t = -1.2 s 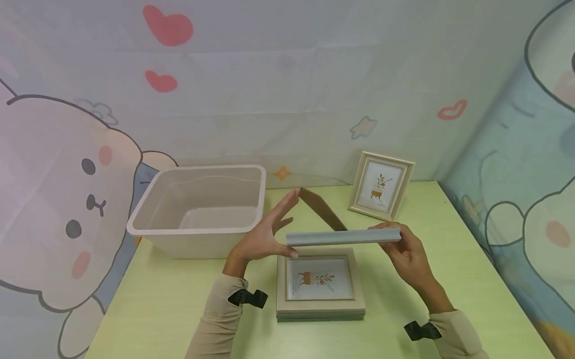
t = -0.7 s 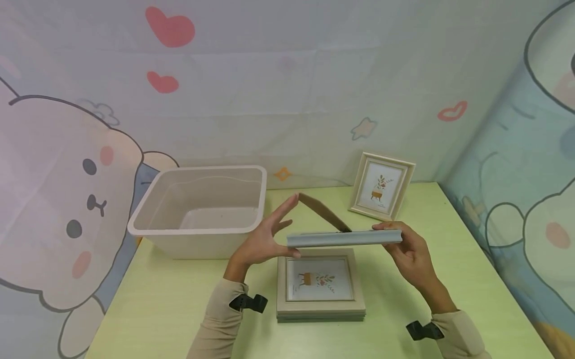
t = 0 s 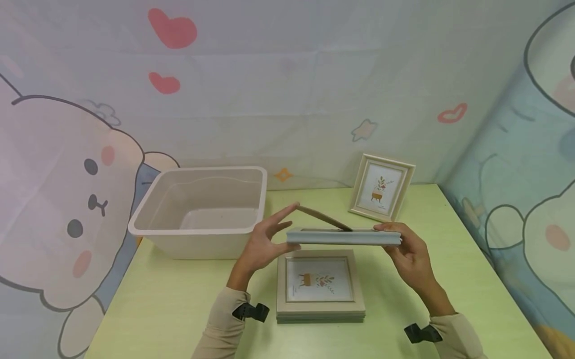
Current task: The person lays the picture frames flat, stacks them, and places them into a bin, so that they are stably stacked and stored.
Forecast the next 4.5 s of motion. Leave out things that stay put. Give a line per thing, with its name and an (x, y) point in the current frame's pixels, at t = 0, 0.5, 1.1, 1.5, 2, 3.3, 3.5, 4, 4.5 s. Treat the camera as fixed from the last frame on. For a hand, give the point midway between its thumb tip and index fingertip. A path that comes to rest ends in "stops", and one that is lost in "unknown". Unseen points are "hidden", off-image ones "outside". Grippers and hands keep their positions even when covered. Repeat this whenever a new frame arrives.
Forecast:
grey picture frame with pink flower photo: (343, 237) (344, 237) (342, 237) (339, 234) (336, 245) (332, 243) (333, 245) (329, 247) (328, 252)
left hand: (296, 223) (294, 226) (298, 234) (297, 234) (291, 225) (285, 225) (286, 232) (284, 235) (283, 238)
right hand: (373, 233) (372, 232) (372, 231) (371, 221) (368, 219) (367, 229) (367, 231) (363, 233) (361, 237)

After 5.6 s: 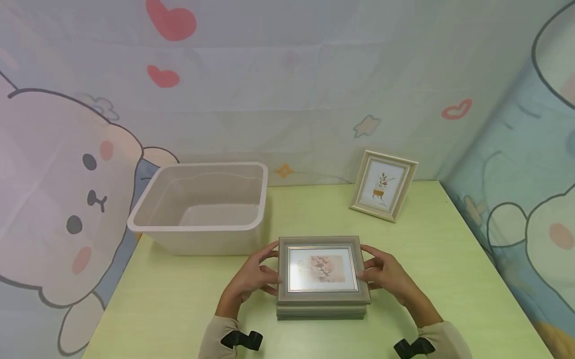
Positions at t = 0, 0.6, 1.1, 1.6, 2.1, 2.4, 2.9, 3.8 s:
left hand: (279, 255) (278, 257) (279, 259) (279, 258) (279, 258) (279, 258) (279, 254) (299, 216)
right hand: (351, 254) (350, 257) (351, 257) (350, 258) (351, 258) (350, 258) (352, 255) (386, 211)

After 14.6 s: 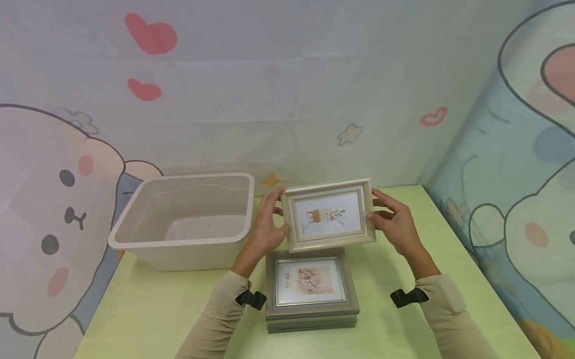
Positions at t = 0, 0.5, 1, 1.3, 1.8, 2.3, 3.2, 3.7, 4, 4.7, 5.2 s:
cream picture frame with plant drawing: (328, 215) (328, 218) (329, 221) (330, 223) (330, 226) (332, 223) (332, 225) (332, 227) (330, 232) (331, 229) (331, 225)
right hand: (362, 201) (362, 203) (363, 202) (362, 202) (362, 205) (364, 204) (364, 213) (365, 217) stops

